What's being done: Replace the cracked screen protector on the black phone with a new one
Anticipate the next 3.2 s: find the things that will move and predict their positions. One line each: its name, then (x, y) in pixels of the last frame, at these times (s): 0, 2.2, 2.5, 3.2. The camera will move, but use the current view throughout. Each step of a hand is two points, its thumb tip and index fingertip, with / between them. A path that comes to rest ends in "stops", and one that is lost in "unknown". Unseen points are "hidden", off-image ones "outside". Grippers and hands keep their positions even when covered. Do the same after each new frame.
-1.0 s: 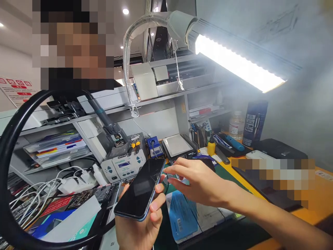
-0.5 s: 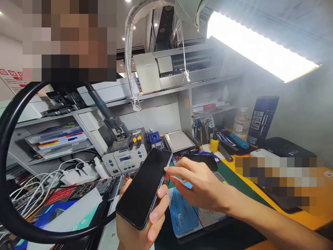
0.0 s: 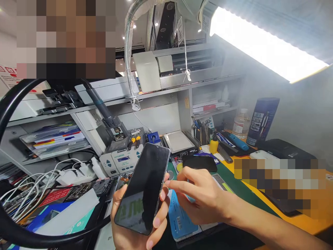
black phone: (143, 188) hidden hidden (176, 213)
old glass screen protector: (200, 162) (194, 163) (191, 163) (197, 168)
right hand: (182, 190)/(167, 188) (198, 179)/(195, 170) (191, 172)/(191, 168) (201, 157)/(197, 158)

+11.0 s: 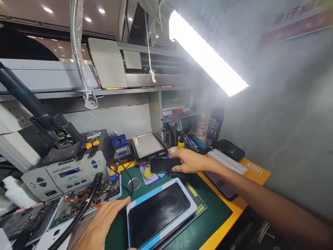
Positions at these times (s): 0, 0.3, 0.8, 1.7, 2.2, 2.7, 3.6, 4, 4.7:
black phone: (159, 214) (152, 215) (150, 212) (155, 205) (154, 207) (149, 203) (115, 196) (101, 199) (97, 203)
left hand: (125, 238)/(130, 199) (124, 239)/(129, 196) (124, 227)/(132, 207) (126, 228)/(128, 195) (123, 231)/(125, 195) (120, 219)/(110, 184) (104, 187)/(125, 175) (91, 191)/(124, 179) (86, 194)/(121, 182)
right hand: (173, 171)/(169, 160) (172, 225)/(157, 190) (166, 226)/(154, 193) (170, 190)/(154, 189) (164, 181)/(153, 188) (154, 162)/(149, 185) (132, 184)/(127, 178) (133, 183)/(127, 180) (142, 178)/(138, 164)

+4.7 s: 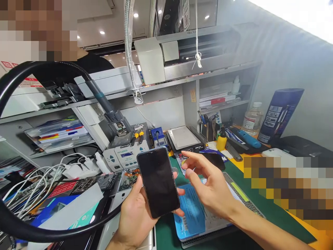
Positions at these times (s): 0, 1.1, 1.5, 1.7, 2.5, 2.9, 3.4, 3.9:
black phone: (158, 182) (164, 186) (117, 164) (85, 146) outside outside hidden hidden
old glass screen protector: (213, 161) (213, 161) (213, 161) (213, 161) (213, 161) (206, 162) (205, 148) outside
left hand: (142, 173)/(168, 169) (150, 174)/(173, 169) (105, 157)/(128, 146) (68, 145)/(97, 131) (135, 161)/(144, 157) (163, 174)/(159, 166) (154, 173)/(152, 166) (83, 238)/(119, 185)
right hand: (187, 169)/(181, 154) (191, 171)/(183, 167) (196, 165)/(190, 165) (197, 166)/(191, 167) (209, 144)/(205, 147) (211, 171)/(205, 154) (212, 161)/(204, 147) (122, 236)/(128, 192)

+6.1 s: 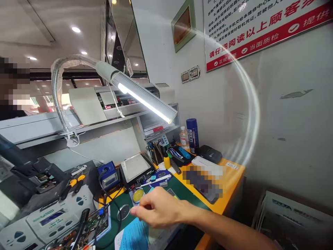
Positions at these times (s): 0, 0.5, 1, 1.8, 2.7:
small white cleaning wipe: (162, 166) (162, 166) (154, 177) (125, 216) (124, 215)
right hand: (136, 209)/(147, 212) (167, 172)/(167, 167) (156, 175)/(156, 176) (133, 208)/(132, 215) (126, 214)/(127, 213)

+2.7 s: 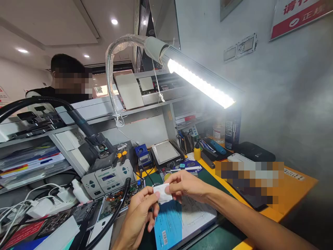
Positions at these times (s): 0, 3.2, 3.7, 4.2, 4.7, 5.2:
black phone: hidden outside hidden outside (161, 244) (178, 210)
small white cleaning wipe: (163, 193) (164, 180) (164, 180) (144, 202) (167, 192) (181, 185)
left hand: (162, 189)/(160, 196) outside unknown
right hand: (164, 193)/(164, 192) (165, 174)/(165, 179) (166, 175)/(164, 179) (153, 193)/(152, 203) (182, 188)/(177, 196) (192, 177)/(191, 186)

